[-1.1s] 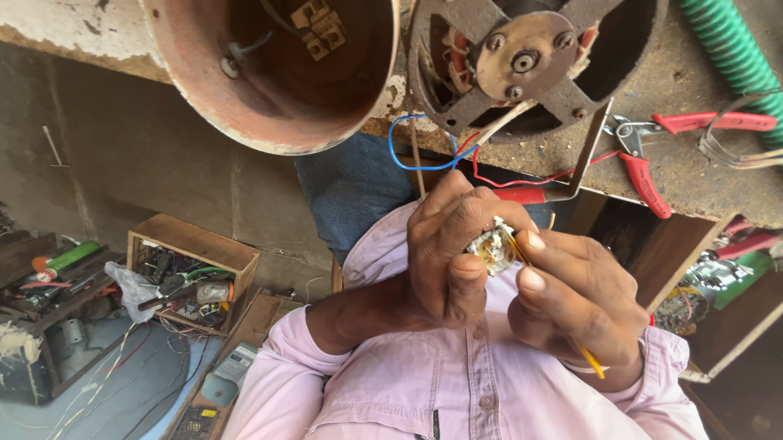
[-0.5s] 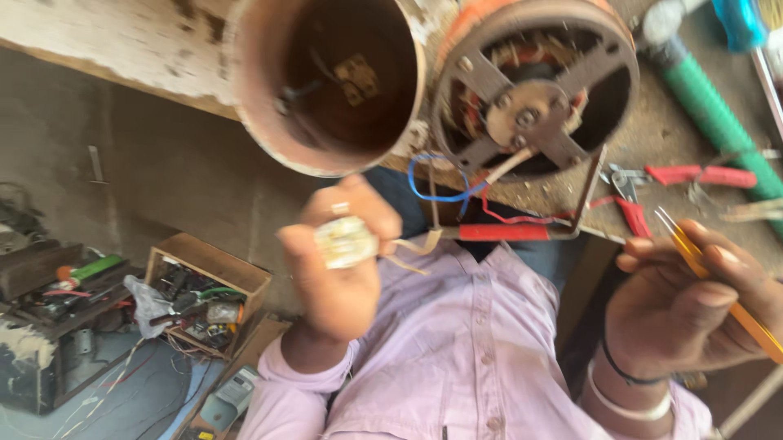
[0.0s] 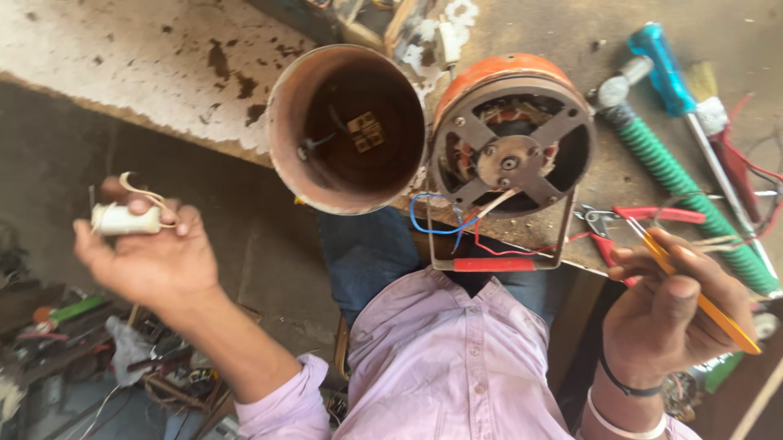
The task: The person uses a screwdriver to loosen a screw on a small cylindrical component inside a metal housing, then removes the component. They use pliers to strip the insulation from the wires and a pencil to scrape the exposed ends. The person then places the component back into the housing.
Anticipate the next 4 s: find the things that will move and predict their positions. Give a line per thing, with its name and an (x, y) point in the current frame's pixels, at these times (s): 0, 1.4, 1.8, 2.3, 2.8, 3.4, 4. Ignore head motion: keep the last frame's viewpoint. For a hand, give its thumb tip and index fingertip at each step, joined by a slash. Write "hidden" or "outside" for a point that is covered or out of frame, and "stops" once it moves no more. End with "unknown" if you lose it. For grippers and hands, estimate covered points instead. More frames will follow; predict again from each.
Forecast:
white cylindrical capacitor: (126, 220) (172, 223) (193, 214) (208, 214) (229, 240) (250, 241) (390, 288)
yellow tweezers: (692, 285) (677, 274) (676, 278) (672, 272) (578, 264) (565, 257) (602, 309)
left hand: (70, 220)/(114, 192) (126, 209)/(164, 210) (126, 206)/(189, 183) (157, 194)/(202, 167) (182, 219)/(248, 233) (213, 220)/(269, 245) (351, 288)/(417, 254)
right hand: (687, 291)/(682, 260) (670, 276)/(665, 247) (672, 282)/(664, 252) (667, 277)/(658, 247) (546, 241)/(547, 224) (537, 233)/(539, 222) (596, 316)/(581, 275)

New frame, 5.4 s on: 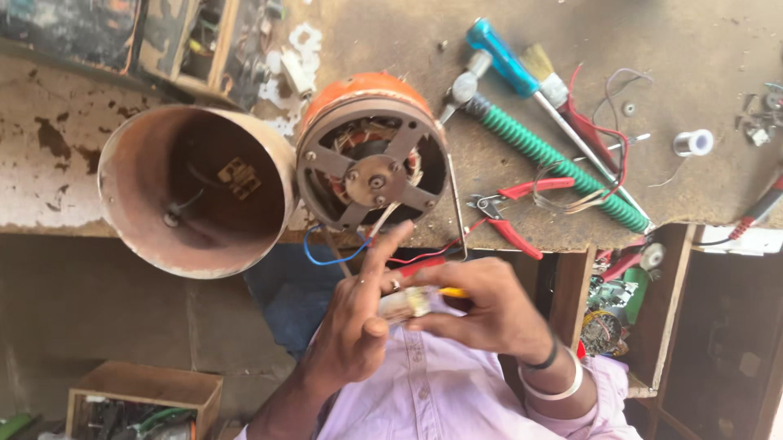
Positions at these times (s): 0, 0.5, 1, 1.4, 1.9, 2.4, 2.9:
white cylindrical capacitor: (410, 303) hidden hidden hidden hidden hidden (732, 138)
yellow tweezers: (455, 292) (574, 218) (685, 149) stops
blue and red wire pair: (330, 262) (330, 262) (366, 238) (386, 271) (280, 306) (262, 280) (340, 249)
red motor wire: (431, 254) (431, 254) (431, 254) (404, 285) (473, 243) (453, 286) (453, 286)
left hand: (370, 324)/(392, 218) (322, 298)/(339, 255) (402, 257)/(360, 233) (392, 344)/(397, 309) outside/(246, 336) outside/(51, 379) outside

